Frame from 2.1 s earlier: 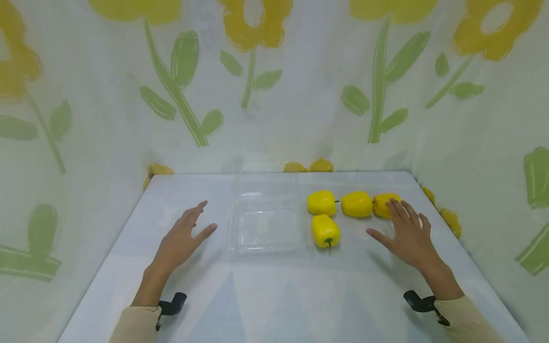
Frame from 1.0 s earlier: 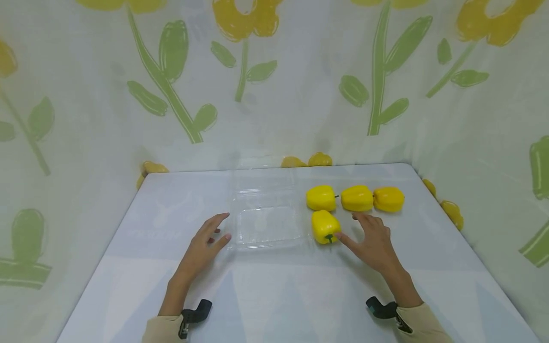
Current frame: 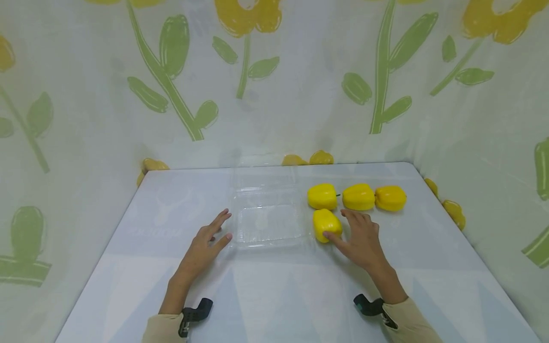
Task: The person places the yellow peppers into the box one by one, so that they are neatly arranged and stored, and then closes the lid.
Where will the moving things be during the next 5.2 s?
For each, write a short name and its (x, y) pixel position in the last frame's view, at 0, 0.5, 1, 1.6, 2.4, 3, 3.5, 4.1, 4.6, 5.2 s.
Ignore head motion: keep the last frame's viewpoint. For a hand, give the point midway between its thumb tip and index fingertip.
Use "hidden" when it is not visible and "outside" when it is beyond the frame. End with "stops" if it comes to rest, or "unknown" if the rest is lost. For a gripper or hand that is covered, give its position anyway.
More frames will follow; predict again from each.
yellow bell pepper: (327, 226) (327, 224) (331, 224) (336, 219) (331, 209) (317, 202) (300, 202) (285, 200) (275, 201) (266, 201)
right hand: (332, 224) (327, 226) (333, 224) (338, 220) (335, 211) (320, 204) (305, 204) (291, 202) (280, 202) (270, 202)

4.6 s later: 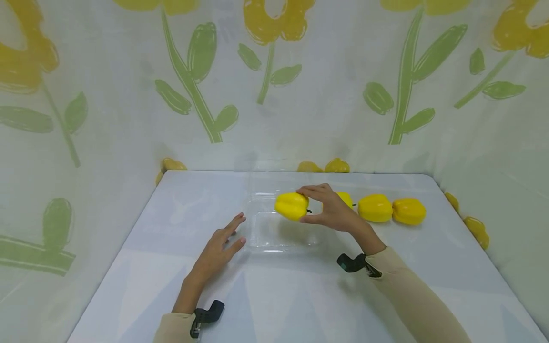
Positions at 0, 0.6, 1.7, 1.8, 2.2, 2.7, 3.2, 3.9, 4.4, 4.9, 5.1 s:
yellow bell pepper: (292, 207) (282, 206) (268, 209) (267, 209) (265, 211) stops
right hand: (296, 208) (286, 207) (271, 209) (270, 209) (268, 211) (267, 211) (272, 207) (301, 202) (327, 202) (349, 201) (359, 202)

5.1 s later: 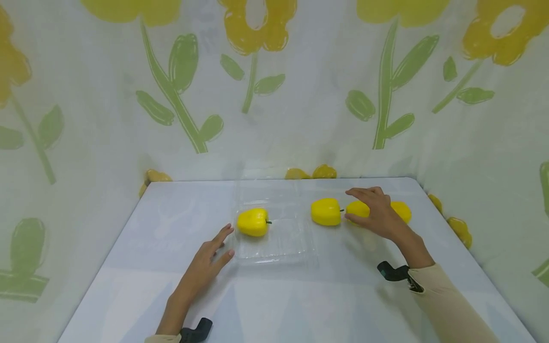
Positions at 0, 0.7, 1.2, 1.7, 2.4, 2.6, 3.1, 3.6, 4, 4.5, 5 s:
yellow bell pepper: (400, 212) (400, 212) (400, 212) (396, 215) (395, 214) (395, 216) (399, 220) (403, 219) (401, 218) (395, 217) (381, 216)
right hand: (346, 206) (375, 208) (390, 212) (395, 213) (397, 214) (396, 215) (400, 219) (405, 220) (404, 218) (399, 217) (385, 217)

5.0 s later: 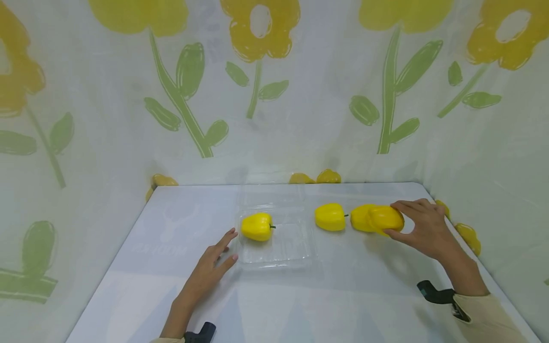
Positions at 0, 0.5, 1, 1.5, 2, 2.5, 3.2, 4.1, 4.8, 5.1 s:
yellow bell pepper: (385, 220) (369, 221) (353, 219) (336, 217) (322, 217) (309, 216) (294, 217) (292, 222) (290, 226) (290, 227)
right hand: (389, 221) (372, 222) (356, 219) (338, 219) (324, 218) (309, 217) (295, 217) (291, 222) (290, 226) (289, 226)

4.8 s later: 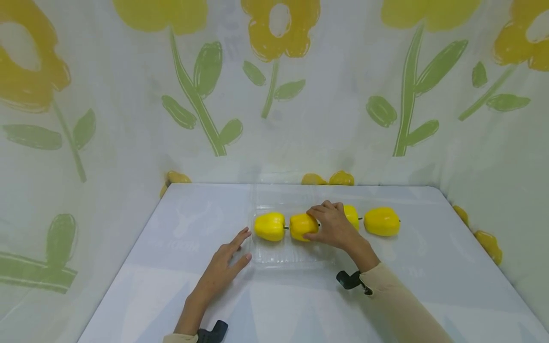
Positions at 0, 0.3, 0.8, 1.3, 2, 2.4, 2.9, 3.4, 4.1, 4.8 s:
yellow bell pepper: (382, 221) (382, 221) (382, 221) (382, 221) (382, 221) (382, 221) (391, 220) (391, 220) (398, 221) (398, 224)
right hand: (303, 227) (303, 227) (308, 225) (334, 220) (363, 218) (374, 219) (381, 220) (388, 220) (391, 222) (391, 225)

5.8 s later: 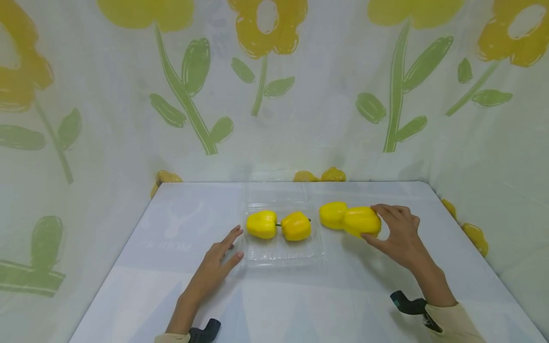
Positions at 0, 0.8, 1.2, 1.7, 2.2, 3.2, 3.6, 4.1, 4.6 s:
yellow bell pepper: (362, 222) (337, 225) (322, 225) (304, 227) (288, 231) (267, 240) stops
right hand: (366, 224) (343, 227) (325, 227) (309, 230) (291, 233) (269, 240) stops

